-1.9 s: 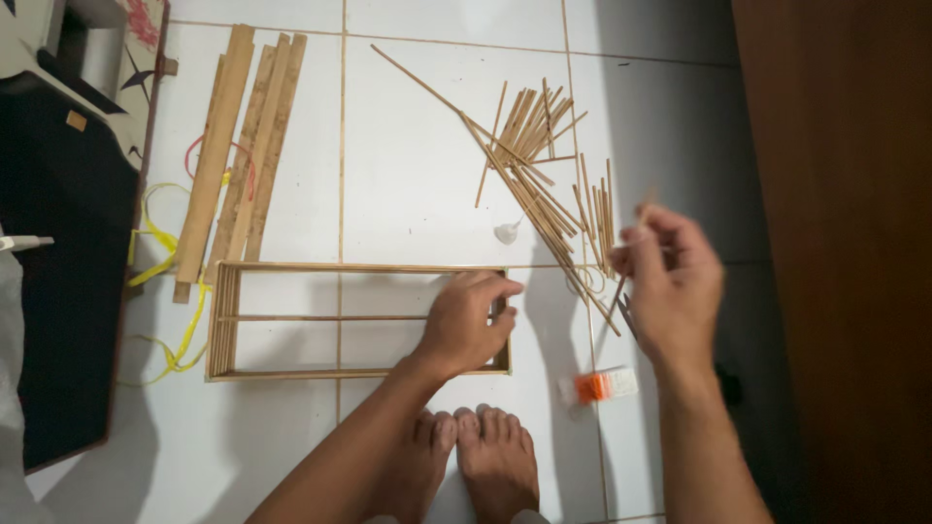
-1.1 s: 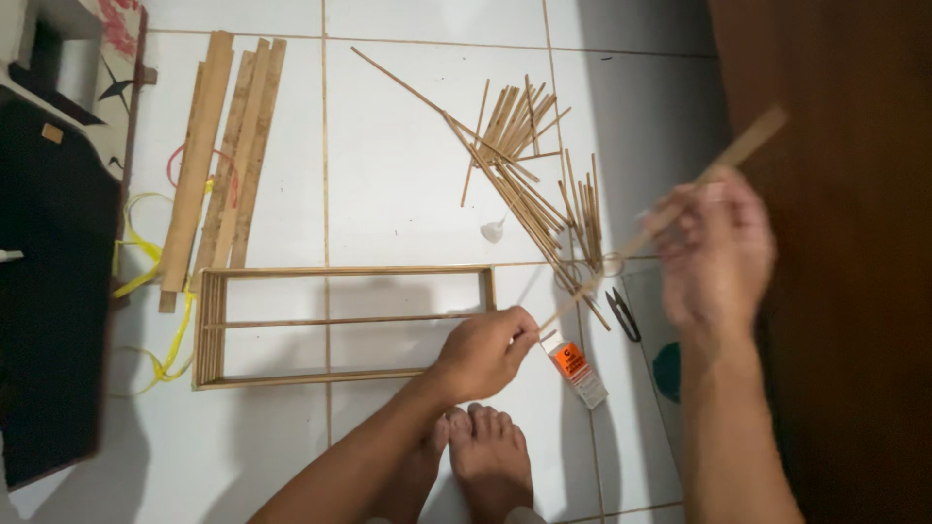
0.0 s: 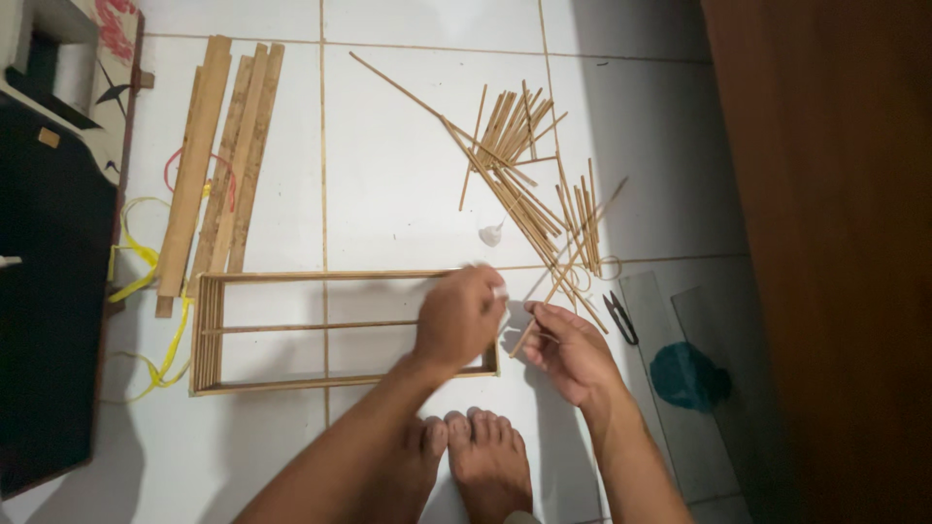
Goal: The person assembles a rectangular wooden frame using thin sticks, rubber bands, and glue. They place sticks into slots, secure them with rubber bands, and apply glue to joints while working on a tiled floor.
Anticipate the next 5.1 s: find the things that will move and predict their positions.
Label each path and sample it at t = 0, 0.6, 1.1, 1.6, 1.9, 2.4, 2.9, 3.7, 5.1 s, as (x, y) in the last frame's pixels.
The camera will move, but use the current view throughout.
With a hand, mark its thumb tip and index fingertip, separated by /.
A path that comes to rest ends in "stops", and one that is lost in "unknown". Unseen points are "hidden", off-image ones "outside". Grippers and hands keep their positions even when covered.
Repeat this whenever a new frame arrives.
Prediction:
rectangular wooden frame: (345, 330) (345, 330) (345, 330) (345, 330) (345, 330) (345, 330) (345, 330) (360, 314) (356, 310)
long thin wooden stick: (568, 266) (553, 196) (553, 196) (553, 196) (553, 196) (553, 196) (553, 196) (587, 223) (586, 246)
small white glue bottle: (491, 234) (409, 205) (336, 178) (199, 90) (138, 78) (180, 102) stops
left hand: (503, 300)/(498, 286) (496, 234)/(486, 227) (350, 181)/(335, 173) (254, 188)/(239, 184) (218, 184)/(208, 176) (230, 179)/(229, 190) (406, 297)/(409, 280) (498, 305)/(493, 301) (510, 297)/(487, 298)
right hand: (539, 307)/(527, 308) (499, 263)/(521, 251) (347, 189)/(350, 181) (201, 103)/(211, 85) (155, 102)/(167, 90) (135, 93)/(140, 86) (453, 237)/(458, 249) (529, 270)/(533, 271) (526, 265)/(535, 272)

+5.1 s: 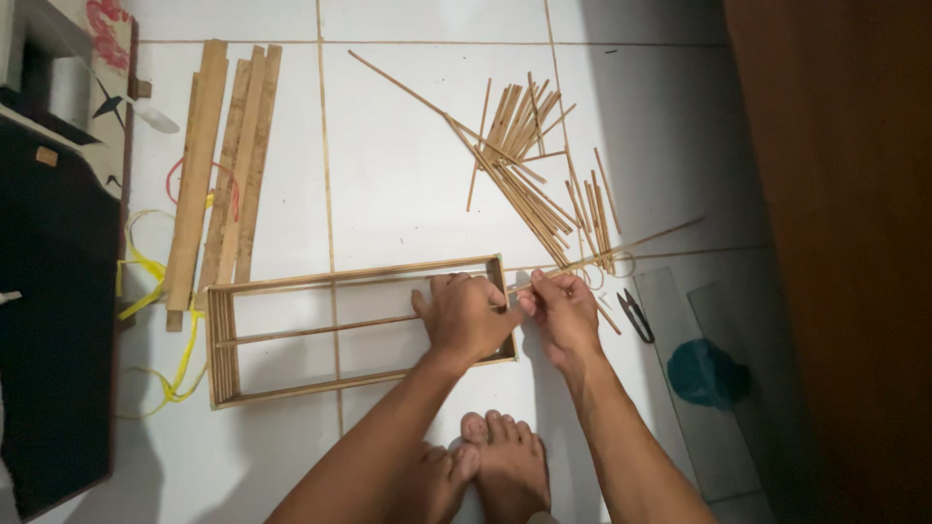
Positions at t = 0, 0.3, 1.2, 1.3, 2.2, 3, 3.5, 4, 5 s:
long thin wooden stick: (604, 256) (602, 255) (612, 253) (609, 249) (612, 249) (614, 249) (585, 276) (606, 282) (581, 298)
left hand: (524, 312)/(499, 313) (502, 319)/(497, 310) (506, 311)/(498, 304) (505, 312)/(497, 304) (509, 314)/(498, 306) (503, 315)/(496, 303) (506, 315)/(494, 304) stops
right hand: (539, 275)/(548, 282) (535, 277)/(546, 286) (533, 278)/(547, 288) (532, 278)/(546, 287) (528, 283)/(543, 290) (525, 280)/(546, 289) (522, 290)/(537, 298) (521, 307)/(517, 301) (526, 315)/(522, 308)

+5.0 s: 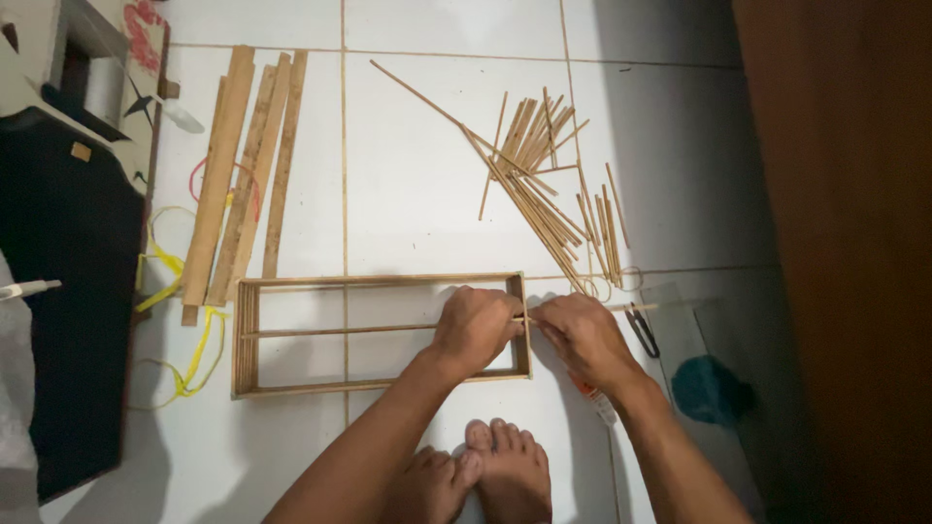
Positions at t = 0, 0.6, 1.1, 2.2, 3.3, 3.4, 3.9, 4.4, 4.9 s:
rectangular wooden frame: (382, 333) (386, 331) (381, 332) (403, 317) (420, 314) (419, 315) (424, 314) (427, 313) (433, 315)
long thin wooden stick: (597, 310) (602, 318) (584, 312) (574, 294) (565, 296) (565, 297) (561, 299) (570, 299) (523, 306)
left hand: (521, 330)/(516, 322) (514, 318)/(515, 321) (483, 336)/(473, 324) (293, 342)/(249, 307) (316, 340)/(264, 299) (312, 340)/(263, 298) (313, 336)/(270, 304) (302, 334)/(309, 327) (301, 334)/(319, 320)
right hand: (539, 324)/(536, 318) (549, 325)/(551, 320) (523, 336)/(518, 312) (523, 310)/(517, 300) (504, 313)/(497, 300) (504, 310)/(496, 299) (502, 309)/(498, 301) (505, 313)/(499, 301) (470, 323)/(452, 310)

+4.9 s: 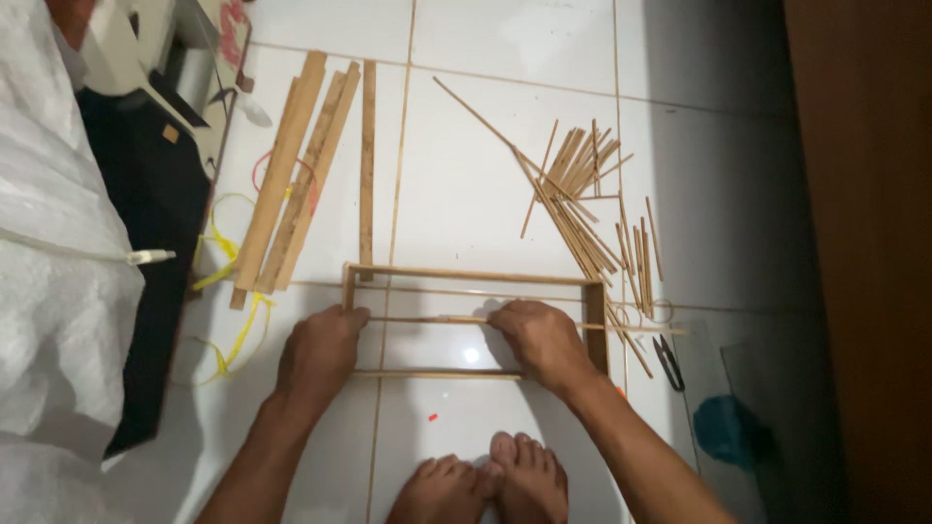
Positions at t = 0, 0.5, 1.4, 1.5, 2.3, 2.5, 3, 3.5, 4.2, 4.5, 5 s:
rectangular wooden frame: (473, 323) (472, 327) (467, 326) (466, 326) (461, 329) (456, 328) (451, 331) (458, 330) (462, 323) stops
long thin wooden stick: (564, 325) (566, 329) (552, 327) (552, 326) (526, 326) (522, 326) (519, 325) (548, 327) stops
left hand: (348, 324)/(364, 314) (357, 324)/(366, 318) (480, 343)/(478, 327) (478, 336)/(477, 326) (460, 330)/(463, 323) (452, 334)/(458, 324) (450, 333)/(457, 322) (361, 334)/(297, 287) (357, 337)/(348, 268) (355, 326)/(357, 315) (349, 324)/(358, 319)
right hand: (510, 334)/(495, 320) (506, 336)/(491, 323) (602, 338)/(618, 320) (602, 336)/(613, 321) (598, 337)/(605, 343) (595, 337)/(602, 340) (591, 337)/(600, 339) (516, 330)/(521, 307) (459, 327)/(457, 312) (476, 327)/(475, 315) (480, 329)/(473, 319)

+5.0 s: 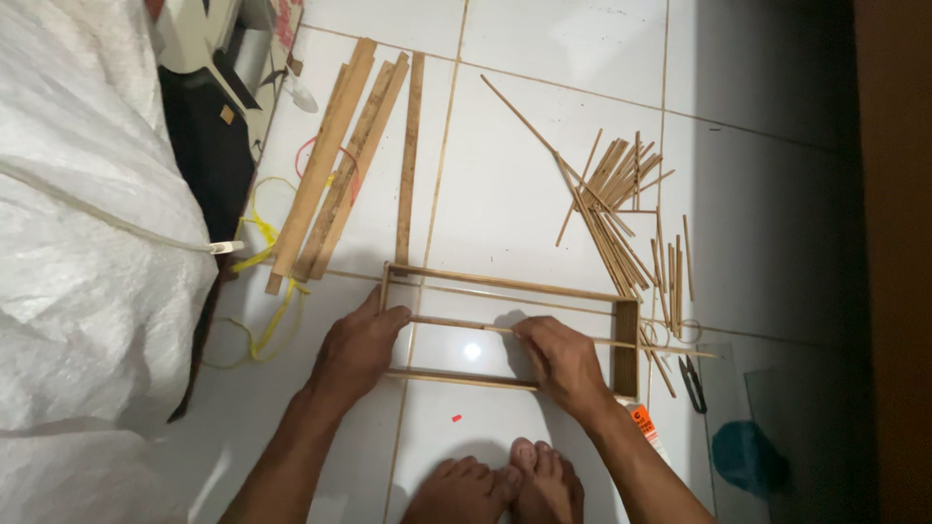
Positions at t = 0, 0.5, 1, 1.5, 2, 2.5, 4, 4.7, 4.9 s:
rectangular wooden frame: (507, 330) (509, 333) (518, 336) (522, 341) (512, 344) (511, 345) (497, 344) (524, 338) (516, 337)
long thin wooden stick: (597, 341) (602, 344) (601, 346) (601, 349) (588, 350) (581, 353) (552, 348) (586, 354) (580, 353)
left hand: (398, 322)/(405, 318) (398, 325)/(407, 316) (435, 343)/(425, 292) (526, 350)/(527, 347) (508, 347)/(511, 347) (529, 354)/(533, 326) (613, 360)/(619, 359) (495, 340)/(493, 305) (429, 346)/(398, 271)
right hand: (526, 340)/(521, 330) (522, 342)/(519, 328) (640, 356)/(668, 342) (670, 369)/(675, 353) (676, 362)/(660, 349) (663, 369)/(666, 357) (663, 373)/(662, 363) (607, 367)/(606, 345) (560, 368)/(556, 347)

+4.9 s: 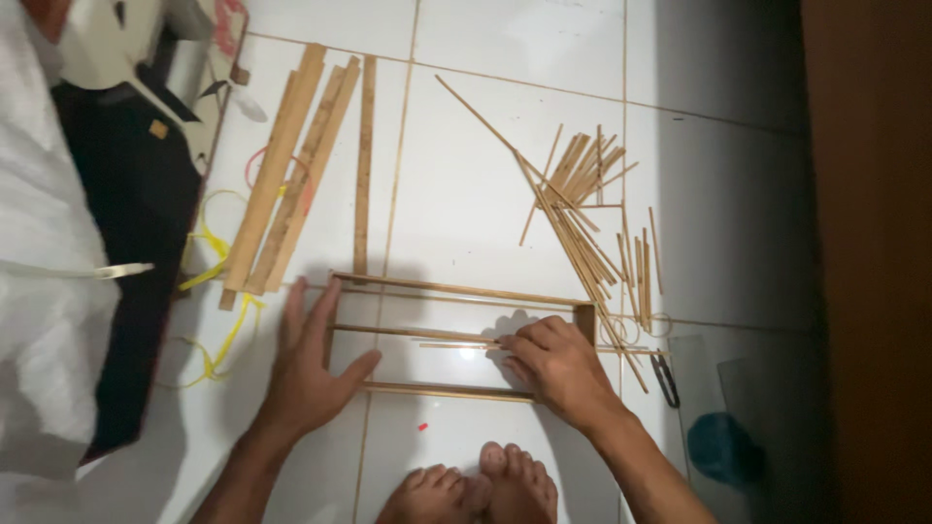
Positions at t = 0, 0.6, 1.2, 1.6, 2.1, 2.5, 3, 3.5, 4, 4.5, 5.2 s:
rectangular wooden frame: (463, 339) (464, 326) (467, 330) (474, 327) stops
long thin wooden stick: (539, 348) (515, 327) (520, 329) (518, 328) (511, 329) (510, 331) (503, 328) (498, 325) (489, 324) stops
left hand: (374, 354)/(335, 280) (372, 343)/(355, 291) (411, 345)/(404, 313) (405, 333)/(402, 327) (405, 329)/(401, 326) (403, 331)/(398, 329) (392, 323)/(392, 317) (390, 324)/(389, 321) (383, 340)/(378, 311) (391, 349)/(387, 302) (373, 338)/(379, 326)
right hand: (512, 366)/(506, 345) (455, 336)/(449, 327) (536, 319)/(525, 299) (619, 345)/(615, 329) (627, 339)/(620, 341) (620, 346)/(621, 341) (625, 349)/(628, 341) (620, 338)/(621, 326) stops

